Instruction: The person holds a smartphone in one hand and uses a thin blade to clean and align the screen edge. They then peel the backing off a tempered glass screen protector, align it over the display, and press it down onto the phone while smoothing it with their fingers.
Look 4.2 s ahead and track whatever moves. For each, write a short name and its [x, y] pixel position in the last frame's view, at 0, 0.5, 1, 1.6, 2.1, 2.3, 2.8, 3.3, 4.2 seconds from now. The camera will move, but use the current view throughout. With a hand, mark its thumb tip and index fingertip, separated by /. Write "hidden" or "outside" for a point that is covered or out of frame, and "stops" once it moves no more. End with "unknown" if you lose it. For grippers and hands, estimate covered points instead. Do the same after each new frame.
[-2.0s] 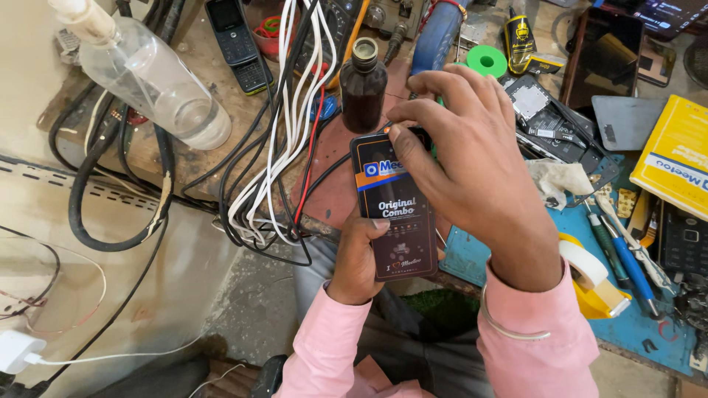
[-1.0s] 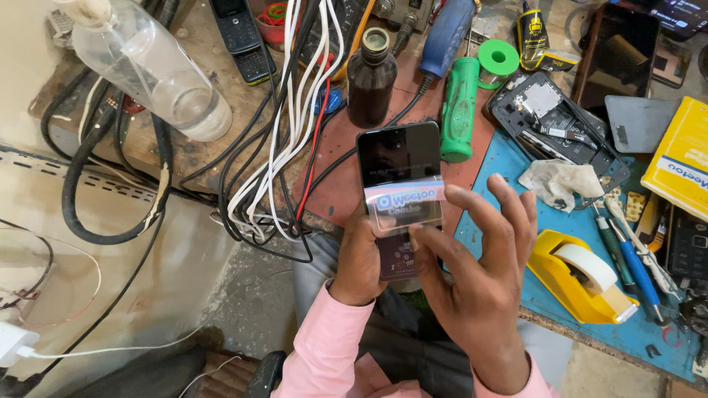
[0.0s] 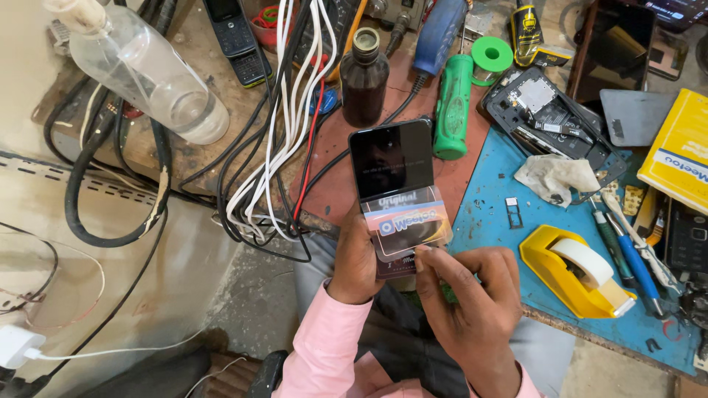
black smartphone: [397, 198] [386, 211] [321, 260] [376, 269] [347, 272] [324, 289] [322, 305] [383, 262] [386, 230]
printed Meetoo protective screen film: [405, 228] [401, 240] [360, 292] [404, 311] [391, 309] [376, 320] [366, 341] [401, 297] [410, 256]
left hand: [373, 211]/[402, 192] [374, 232]/[391, 215] [301, 283]/[353, 265] [343, 284]/[417, 282] [329, 291]/[389, 286] [321, 302]/[360, 285] [330, 291]/[372, 279] [352, 277]/[391, 255] [332, 233]/[377, 212]
right hand: [420, 263]/[430, 249] [415, 267]/[425, 258] [388, 349]/[389, 323] [424, 358]/[443, 348] [421, 340]/[427, 336] [415, 364]/[414, 346] [430, 384]/[436, 381] [423, 337]/[433, 324] [433, 270]/[445, 263]

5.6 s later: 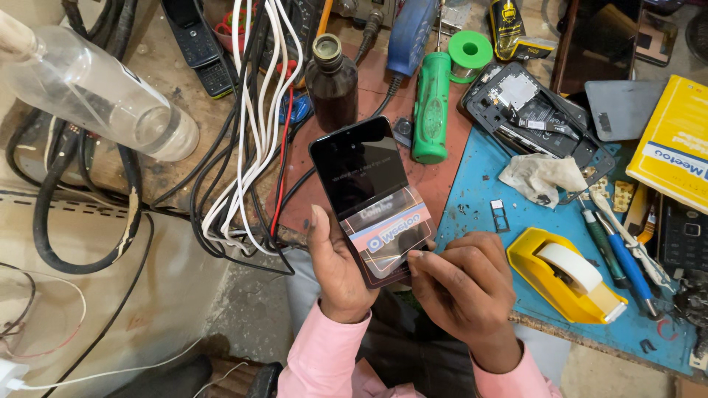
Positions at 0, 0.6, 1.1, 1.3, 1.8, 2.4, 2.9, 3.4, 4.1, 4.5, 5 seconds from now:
printed Meetoo protective screen film: [388, 233] [389, 234] [389, 233] [390, 234] [395, 230] [391, 219] stops
left hand: [309, 209]/[360, 183] [332, 229]/[372, 194] [321, 211]/[368, 190] [324, 212]/[374, 194] [333, 217]/[389, 202] [334, 215]/[403, 198] [350, 220]/[401, 199] [348, 218]/[396, 194] [347, 215]/[397, 199] stops
right hand: [411, 260]/[419, 250] [412, 259]/[419, 249] [413, 259]/[421, 251] [413, 259]/[420, 251] [415, 263]/[431, 244] [425, 268]/[469, 241] [432, 266]/[460, 246] [431, 265]/[453, 244] [430, 256]/[444, 253] [429, 263]/[446, 257] [431, 257]/[447, 255]

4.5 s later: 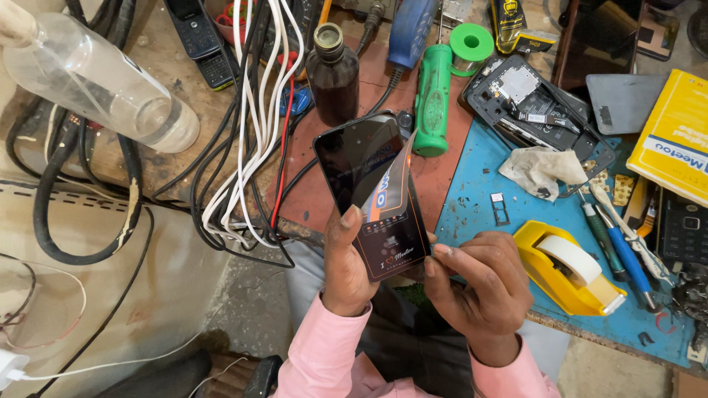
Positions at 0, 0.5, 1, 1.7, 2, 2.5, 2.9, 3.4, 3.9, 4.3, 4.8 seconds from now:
left hand: [346, 209]/[396, 192] [345, 210]/[393, 193] [345, 206]/[391, 189] [354, 210]/[388, 175] [350, 210]/[390, 170] [345, 207]/[390, 179] [345, 207]/[390, 177] [346, 206]/[393, 179] [348, 208]/[389, 171] [353, 211]/[392, 177] [356, 210]/[393, 180]
right hand: [428, 253]/[444, 246] [430, 247]/[446, 244] [430, 247]/[445, 242] [432, 251]/[444, 249] [422, 288]/[416, 267] [412, 296]/[401, 264] [414, 297]/[408, 265] [414, 295]/[411, 264] [413, 297]/[406, 265] stops

